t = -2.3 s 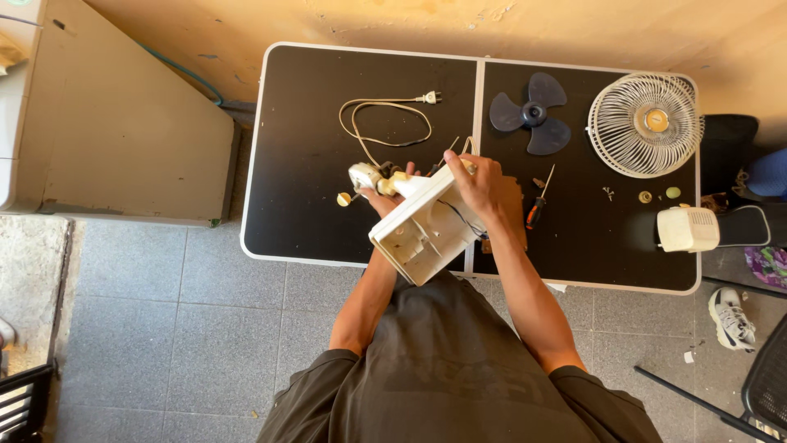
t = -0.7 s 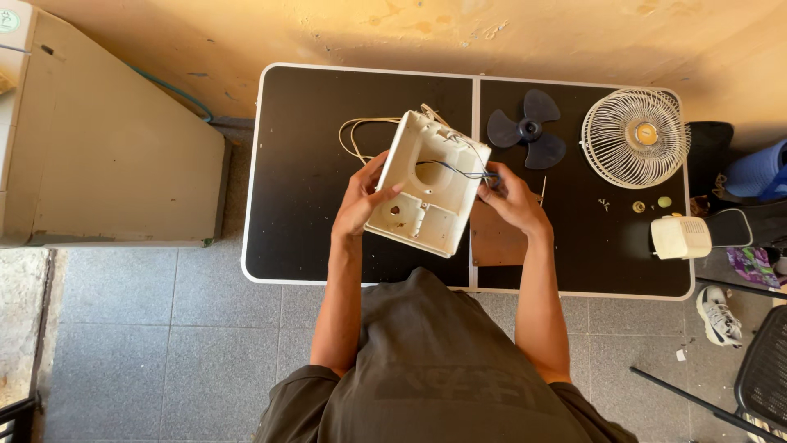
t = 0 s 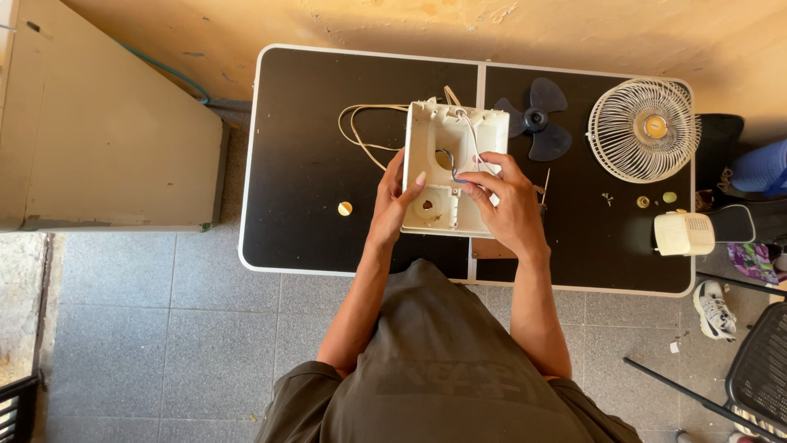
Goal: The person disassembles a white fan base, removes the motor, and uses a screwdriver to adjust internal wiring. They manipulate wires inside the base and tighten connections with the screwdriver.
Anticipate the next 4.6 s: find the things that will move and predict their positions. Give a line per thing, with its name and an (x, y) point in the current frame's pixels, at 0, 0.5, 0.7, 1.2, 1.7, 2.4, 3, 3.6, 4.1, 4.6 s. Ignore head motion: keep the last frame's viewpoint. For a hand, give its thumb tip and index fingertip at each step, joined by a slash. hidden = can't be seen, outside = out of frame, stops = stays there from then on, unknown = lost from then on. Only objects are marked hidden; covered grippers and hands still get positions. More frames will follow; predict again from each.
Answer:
left hand: (425, 178)/(412, 148) (428, 182)/(412, 149) (426, 185)/(408, 149) (420, 193)/(406, 149) (428, 187)/(405, 151) (425, 194)/(406, 156) (418, 174)/(412, 153) (444, 209)/(417, 155) stops
right hand: (465, 184)/(461, 173) (441, 211)/(439, 198) (438, 212)/(438, 201) (446, 204)/(446, 190) (442, 208)/(437, 193) (467, 218)/(471, 181) (468, 198)/(473, 174) (453, 195)/(454, 182) (456, 191)/(458, 181) (448, 193)/(451, 184)

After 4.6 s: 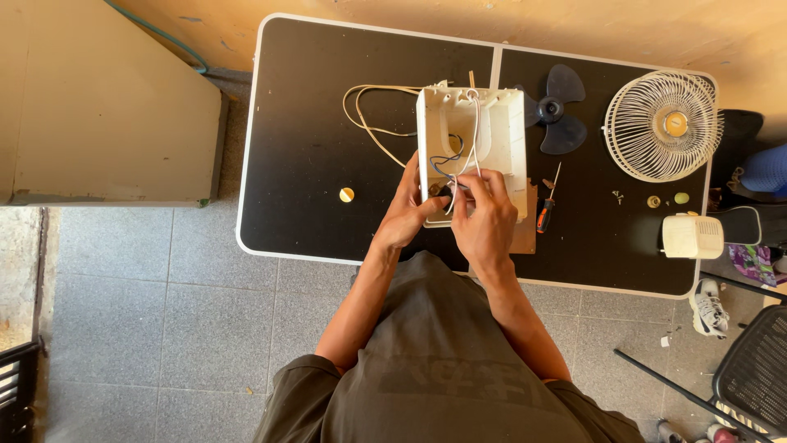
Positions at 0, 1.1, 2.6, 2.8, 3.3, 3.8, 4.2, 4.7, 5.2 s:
left hand: (443, 203)/(429, 144) (445, 199)/(427, 147) (443, 187)/(417, 143) (442, 186)/(413, 144) (445, 190)/(420, 145) (447, 195)/(425, 148) (448, 197)/(426, 148) (451, 202)/(433, 149) (446, 196)/(426, 145)
right hand: (454, 186)/(458, 177) (443, 210)/(455, 191) (470, 203)/(475, 201) (472, 201)/(473, 201) (467, 203)/(469, 203) (446, 192)/(469, 181) (455, 173)/(467, 169) (454, 170)/(463, 181) (462, 175)/(462, 172)

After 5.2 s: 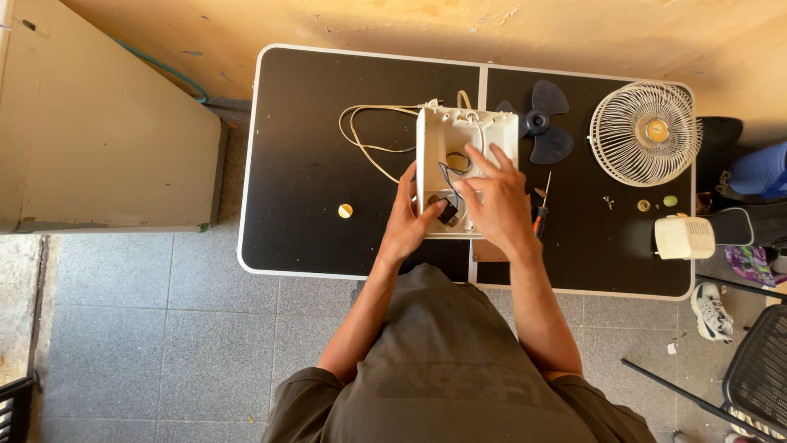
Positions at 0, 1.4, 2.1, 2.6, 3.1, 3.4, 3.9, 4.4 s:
right hand: (457, 185)/(457, 183) (475, 195)/(485, 200) (479, 196)/(489, 198) (477, 201)/(487, 200) (456, 211)/(465, 204) (463, 197)/(473, 206) (461, 196)/(465, 190) (457, 193)/(464, 192)

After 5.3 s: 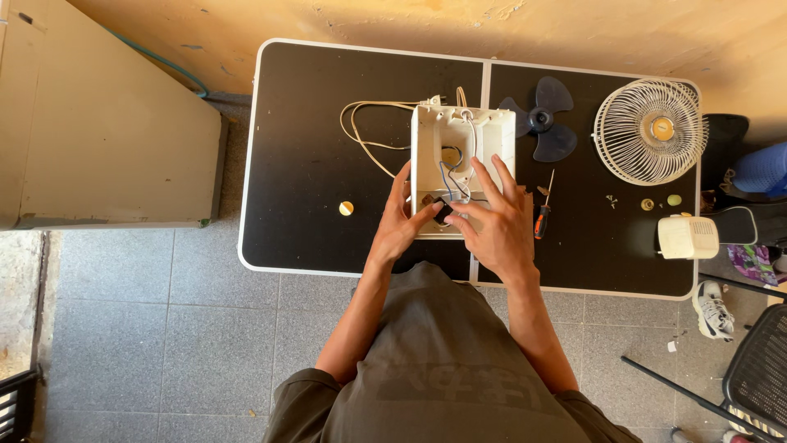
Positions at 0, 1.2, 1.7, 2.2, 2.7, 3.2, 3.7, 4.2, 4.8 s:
white fan base with wiring: (462, 172) (451, 169) (443, 171) (440, 172) (429, 159) (434, 160) (442, 156) (440, 156) (452, 168)
left hand: (441, 207)/(418, 156) (430, 205)/(406, 162) (422, 208)/(402, 169) (419, 211)/(400, 173) (413, 198)/(399, 167) (423, 198)/(408, 170) (432, 196)/(413, 166) (429, 195)/(409, 162) (435, 206)/(410, 166)
right hand: (446, 221)/(454, 208) (440, 217)/(440, 202) (457, 226)/(454, 216) (482, 228)/(493, 207) (532, 231)/(542, 225) (505, 231)/(510, 223) (500, 241)/(497, 223) (482, 246)/(474, 238) (438, 253)/(433, 241)

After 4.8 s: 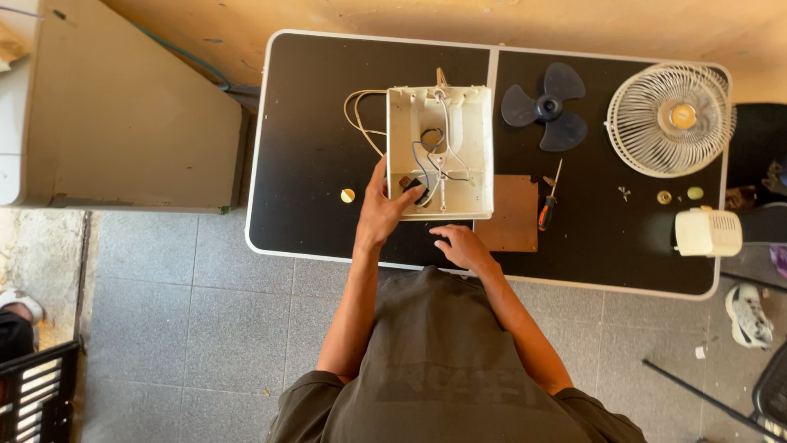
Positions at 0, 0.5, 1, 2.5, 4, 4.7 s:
white fan base with wiring: (440, 153) (425, 133) (409, 132) (473, 151) (465, 158) (465, 157)
orange and black screwdriver: (551, 198) (551, 198) (558, 196) (601, 194) (572, 200) (572, 200)
left hand: (422, 190)/(399, 151) (406, 174)/(395, 141) (398, 176)/(383, 148) (461, 193)/(428, 156) (449, 194)/(420, 157) (446, 196)/(420, 157)
right hand: (437, 243)/(433, 230) (512, 230)/(518, 220) (530, 222)/(548, 212) (570, 180)/(576, 176) (436, 187)/(440, 180) (437, 194)/(443, 180)

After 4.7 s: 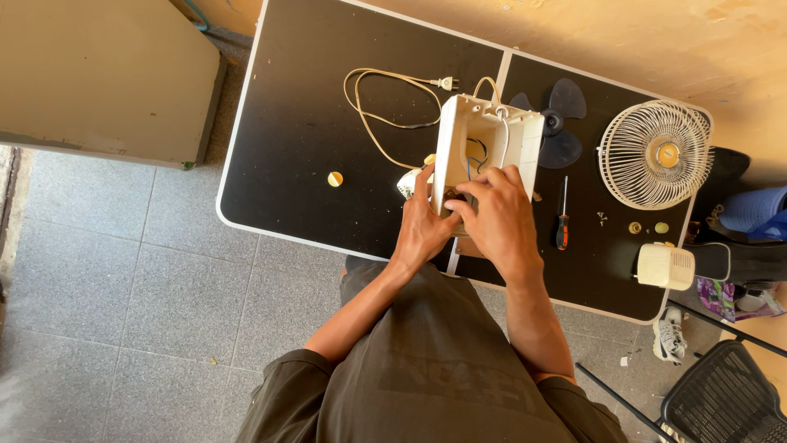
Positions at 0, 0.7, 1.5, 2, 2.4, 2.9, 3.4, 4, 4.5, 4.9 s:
white fan base with wiring: (487, 169) (488, 174) (492, 175) (494, 180) (490, 181) (489, 178) (484, 179) (483, 177) (472, 175) (439, 150)
left hand: (460, 206)/(437, 160) (460, 206)/(438, 163) (463, 211)/(441, 166) (468, 214)/(444, 170) (467, 217)/(441, 170) (469, 216)/(442, 168) (465, 216)/(438, 168) (465, 213)/(438, 168) (450, 206)/(423, 166) (416, 187)/(398, 146)
right hand: (453, 203)/(460, 190) (453, 193)/(454, 191) (457, 198)/(458, 197) (456, 198)/(461, 200) (491, 169)/(500, 165) (507, 130)/(512, 126) (498, 122)/(505, 130) (487, 145)/(493, 129) (565, 219)/(583, 211) (537, 215)/(544, 207)

